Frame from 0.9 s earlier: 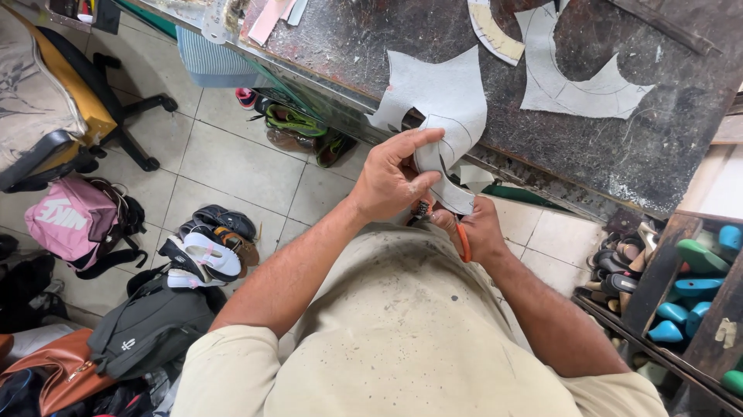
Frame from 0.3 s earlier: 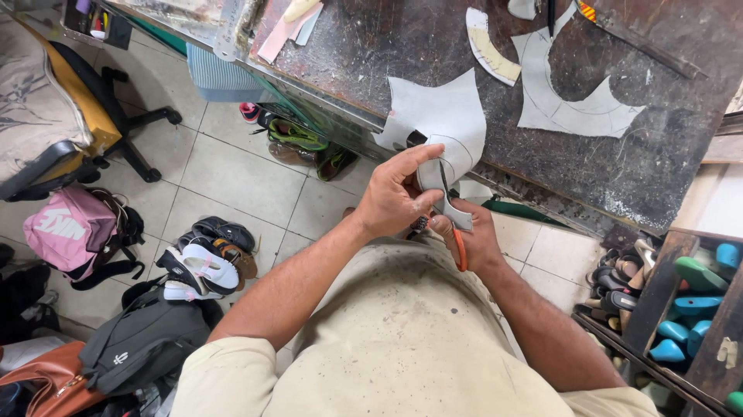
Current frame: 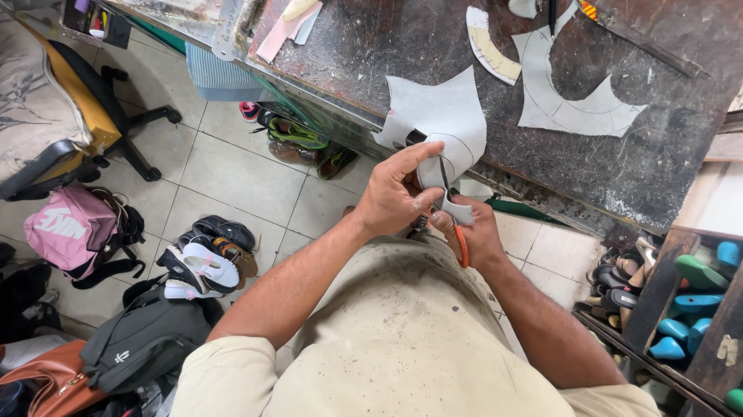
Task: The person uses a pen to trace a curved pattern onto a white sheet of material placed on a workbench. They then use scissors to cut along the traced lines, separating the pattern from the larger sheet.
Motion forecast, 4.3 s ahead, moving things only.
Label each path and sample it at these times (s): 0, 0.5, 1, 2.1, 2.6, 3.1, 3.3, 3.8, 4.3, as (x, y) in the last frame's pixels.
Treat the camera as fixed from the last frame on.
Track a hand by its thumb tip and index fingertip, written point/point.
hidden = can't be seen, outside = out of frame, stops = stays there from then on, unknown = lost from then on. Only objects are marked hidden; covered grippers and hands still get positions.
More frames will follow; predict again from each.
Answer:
orange-handled scissors: (453, 218) (455, 216) (458, 218) (475, 204) (479, 196) stops
white sheet with traced curves: (439, 123) (438, 122) (441, 127) (457, 144) (462, 136) (464, 129) stops
left hand: (437, 186)/(438, 143) (439, 187)/(440, 141) (434, 171)/(441, 143) (425, 175)/(458, 158) (424, 166)/(462, 151) (427, 159)/(468, 143) stops
right hand: (437, 208)/(444, 213) (437, 204)/(445, 212) (437, 218)/(446, 221) (455, 219)/(458, 213) (456, 210)/(462, 205) (457, 213)/(461, 201) (455, 209)/(461, 203) (456, 215)/(459, 207) (450, 208)/(458, 204)

